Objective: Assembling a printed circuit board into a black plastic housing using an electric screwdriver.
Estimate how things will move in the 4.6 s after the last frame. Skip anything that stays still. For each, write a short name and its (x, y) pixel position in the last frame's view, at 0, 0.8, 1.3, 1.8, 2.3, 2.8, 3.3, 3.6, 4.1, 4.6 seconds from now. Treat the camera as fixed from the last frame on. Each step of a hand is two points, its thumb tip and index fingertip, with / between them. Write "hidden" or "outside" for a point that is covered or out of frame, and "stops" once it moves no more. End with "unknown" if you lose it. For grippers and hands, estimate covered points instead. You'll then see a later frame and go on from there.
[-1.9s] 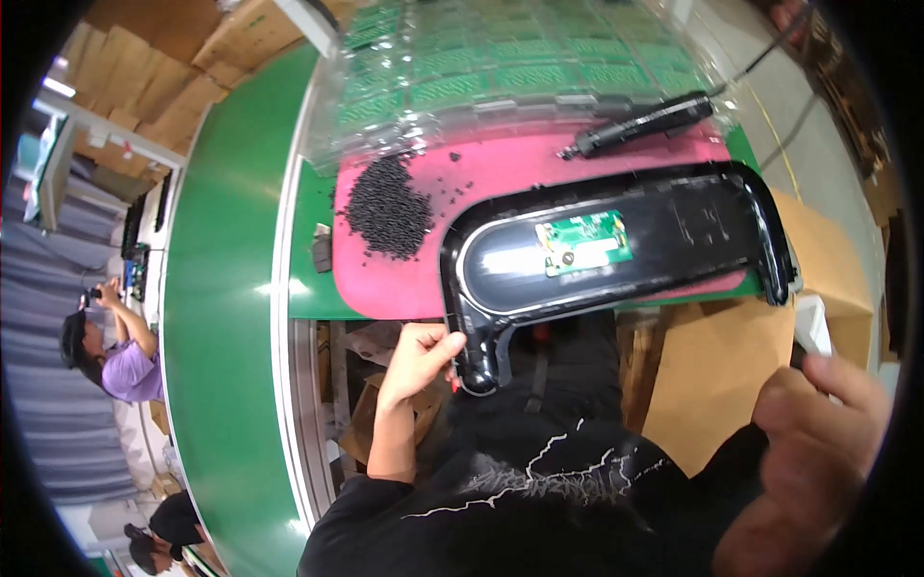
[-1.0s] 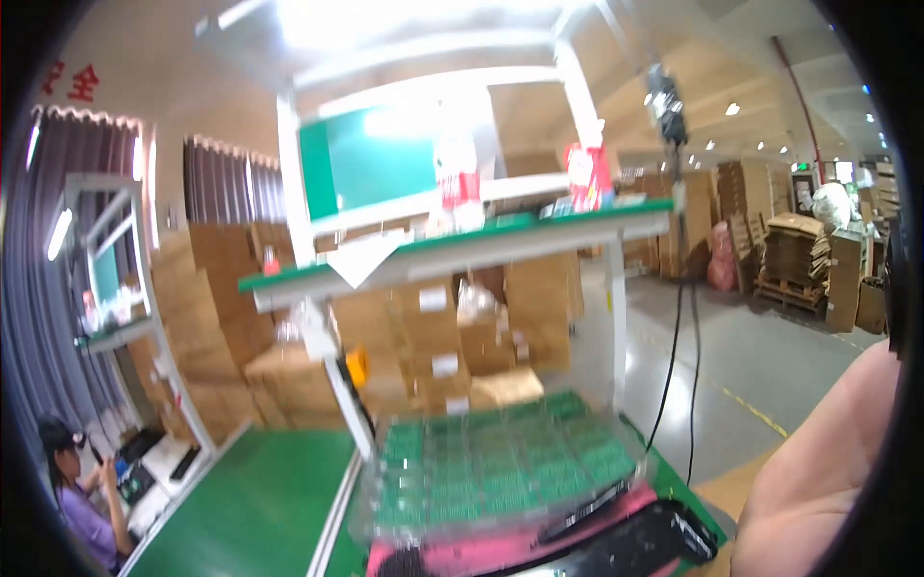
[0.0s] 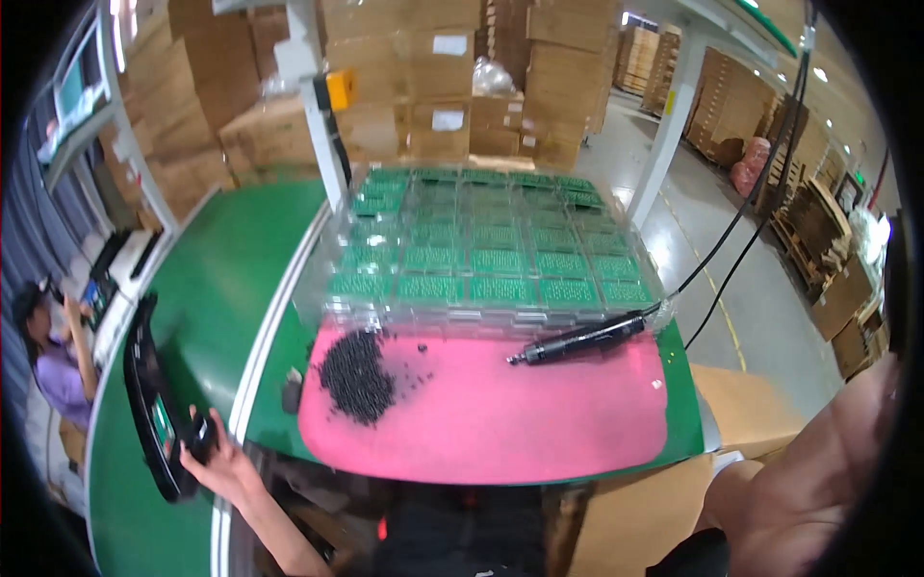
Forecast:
black plastic housing with circuit board: (153, 404) (138, 437) stops
black plastic housing: hidden hidden (739, 514) (694, 508) (714, 526) (794, 557) (635, 453) (540, 436) (528, 410) (526, 403)
green circuit board: hidden hidden hidden hidden hidden hidden hidden hidden (580, 194) (526, 252)
left hand: (181, 443)/(184, 418) (417, 413)/(429, 413) (441, 419)/(449, 418) (439, 418)/(448, 417) (456, 433)/(463, 432) (472, 451)/(478, 451) (463, 460)/(466, 406) (400, 441)/(428, 416) (403, 447)/(403, 410) (403, 420)/(405, 396)

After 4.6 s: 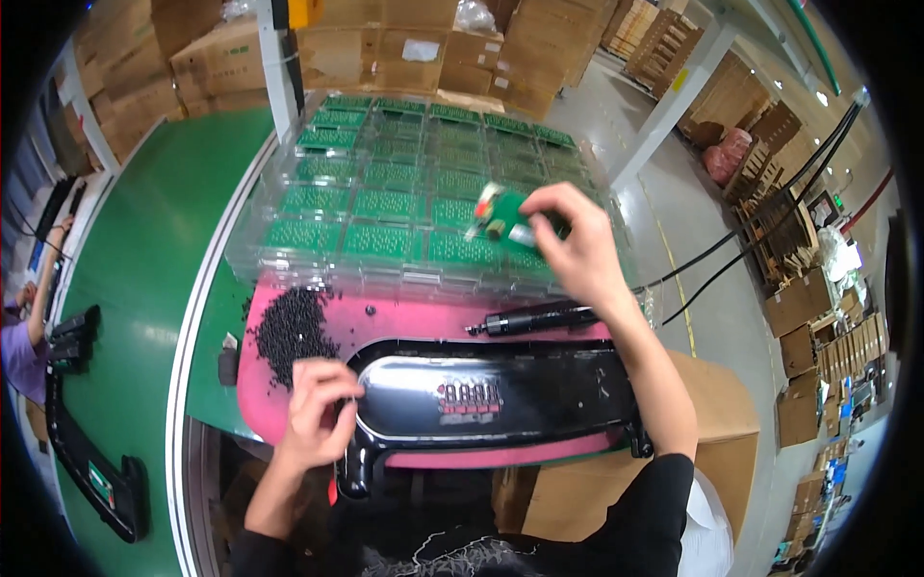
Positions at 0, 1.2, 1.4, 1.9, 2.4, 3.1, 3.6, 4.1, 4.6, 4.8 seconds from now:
green circuit board: (511, 219) (472, 390) stops
black electric screwdriver: (541, 317) (541, 317) (541, 317) (541, 317) (541, 317) (595, 302) (626, 413) (640, 447) (636, 495) (635, 494)
left hand: (355, 403)/(358, 380) (436, 415)/(445, 368) (434, 413)/(444, 365) (433, 412)/(443, 364) (436, 417)/(449, 363) (455, 405)/(452, 348) (480, 447)/(490, 444) (445, 432)/(461, 423) (472, 449)/(483, 437) (478, 454)/(489, 446)
right hand: (544, 220)/(539, 208) (515, 414)/(517, 373) (513, 411)/(516, 370) (513, 413)/(516, 372) (600, 343)/(632, 300) (613, 294)/(604, 258) (699, 409)/(671, 374) (676, 483)/(654, 429) (677, 566)/(701, 493) (673, 569)/(697, 496)

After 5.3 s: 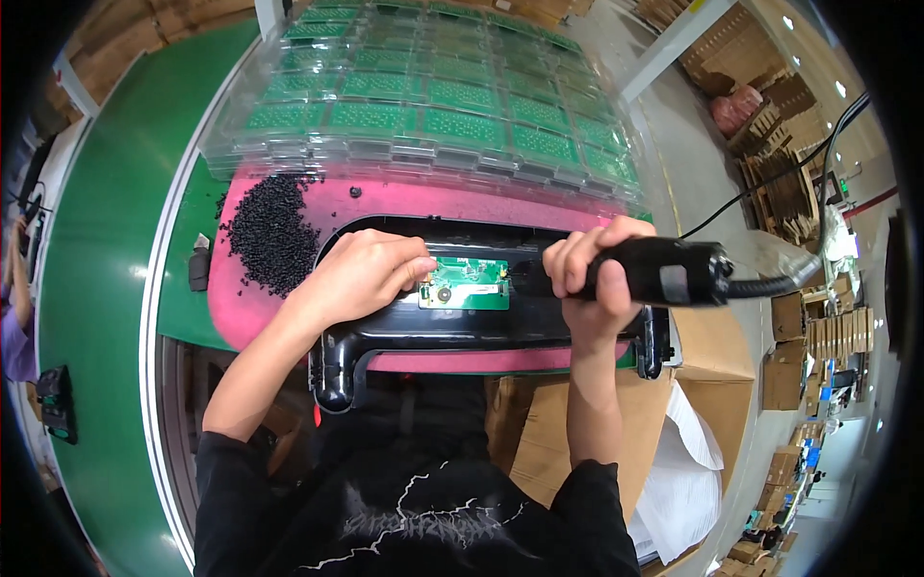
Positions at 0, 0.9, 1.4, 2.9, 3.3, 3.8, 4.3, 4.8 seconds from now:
black electric screwdriver: (635, 271) (596, 229) (597, 286) (533, 223) (574, 265) (602, 318) (595, 335) (567, 301)
left hand: (424, 262)/(420, 269) (434, 297)/(437, 287) (438, 299)/(440, 285) (418, 253)/(419, 245) (435, 274)/(434, 263) (436, 305)/(427, 284) (434, 313)/(426, 291) (431, 266)/(414, 266)
right hand: (609, 266)/(609, 230) (548, 227)/(552, 202) (654, 290)/(601, 240) (455, 229)/(469, 199) (621, 244)/(576, 216) (671, 344)/(631, 271) (670, 401)/(631, 297) (539, 307)/(531, 255)

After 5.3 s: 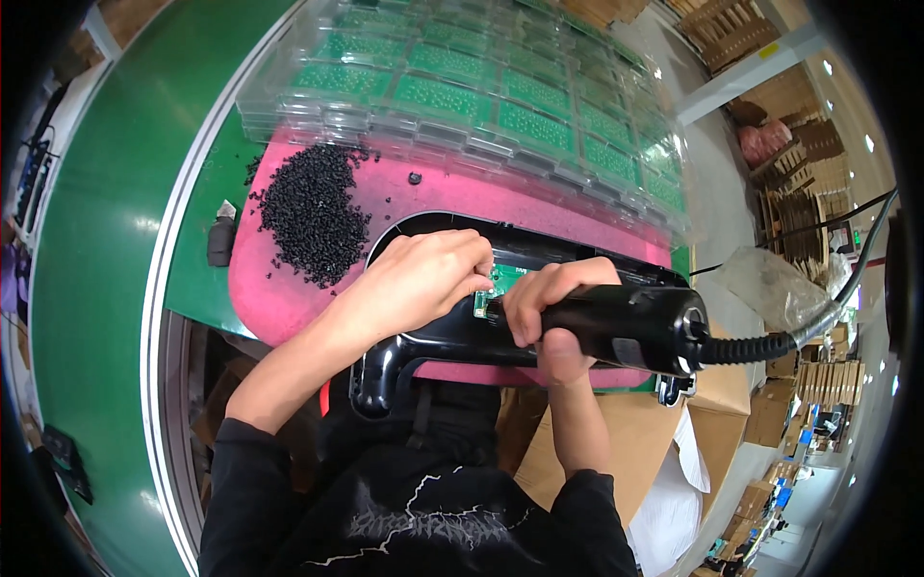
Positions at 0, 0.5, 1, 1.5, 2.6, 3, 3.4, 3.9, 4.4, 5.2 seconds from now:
black plastic housing: (525, 296) (525, 296) (525, 296) (525, 296) (552, 315) (421, 202) (57, 262) hidden hidden hidden
green circuit board: (505, 283) (505, 283) (505, 283) (505, 283) (534, 319) (321, 226) hidden hidden hidden hidden
black electric screwdriver: (606, 325) (643, 351) (676, 328) (633, 286) (653, 244) stops
white foam sheet: (671, 498) (671, 498) (671, 498) (671, 498) (671, 498) (671, 498) (671, 498) (645, 498) (654, 479) (789, 461)
left hand: (489, 278)/(471, 268) (485, 325)/(486, 308) (473, 320)/(503, 266) (468, 318)/(494, 277) (421, 419)/(442, 386) (194, 434)/(206, 343) (78, 338)/(84, 299) (122, 229)/(151, 198) (462, 301)/(477, 302) (477, 355)/(491, 347)
right hand: (540, 344)/(553, 289) (663, 389)/(649, 315) (669, 328)/(660, 288) (579, 293)/(601, 263) unknown

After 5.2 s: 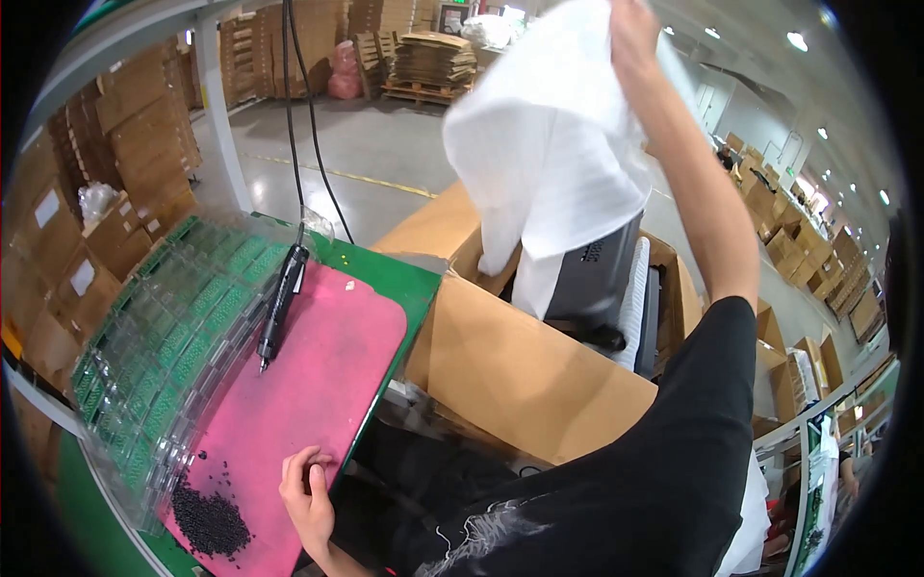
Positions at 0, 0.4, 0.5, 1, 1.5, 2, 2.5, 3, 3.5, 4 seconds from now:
white foam sheet: (556, 144) (624, 152) (661, 167) (624, 303) (655, 279) (840, 275) (698, 553) (662, 563) (673, 555) (700, 527)
left hand: (316, 465)/(317, 452) (319, 462)/(321, 450) (326, 463)/(325, 450) (332, 466)/(332, 456) (375, 391)/(377, 382) (365, 394)/(369, 386) (322, 375)/(320, 370) (273, 361)/(277, 356) (306, 360)/(305, 365) (341, 377)/(343, 378)
right hand: outside outside (624, 123)/(614, 104) (594, 331)/(599, 330) (710, 219)/(694, 220) (828, 261)/(831, 248) (653, 560)/(650, 561) (565, 545)/(563, 547) (555, 557)/(555, 560) (619, 544)/(619, 546)

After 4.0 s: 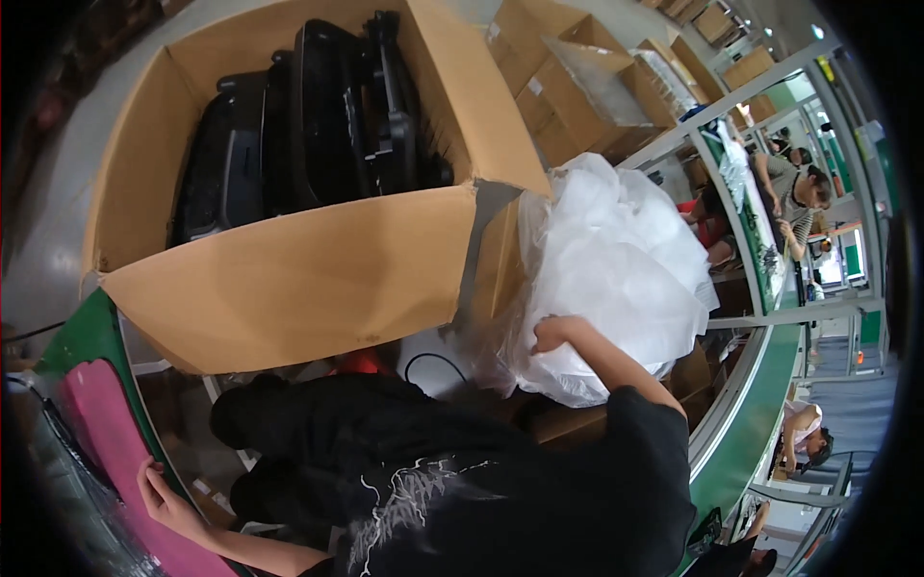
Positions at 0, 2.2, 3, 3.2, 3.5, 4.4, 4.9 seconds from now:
white foam sheet: (614, 281) outside hidden hidden hidden hidden hidden
black plastic housing: (397, 101) (313, 8) (145, 443) (156, 467) (158, 530) (164, 520) (153, 534)
left hand: (144, 471)/(148, 462) (160, 571)/(154, 564) unknown
right hand: (528, 345)/(532, 341) (328, 61)/(334, 15) (182, 496)/(181, 476) (190, 497)/(192, 486) (146, 551)/(141, 550) unknown

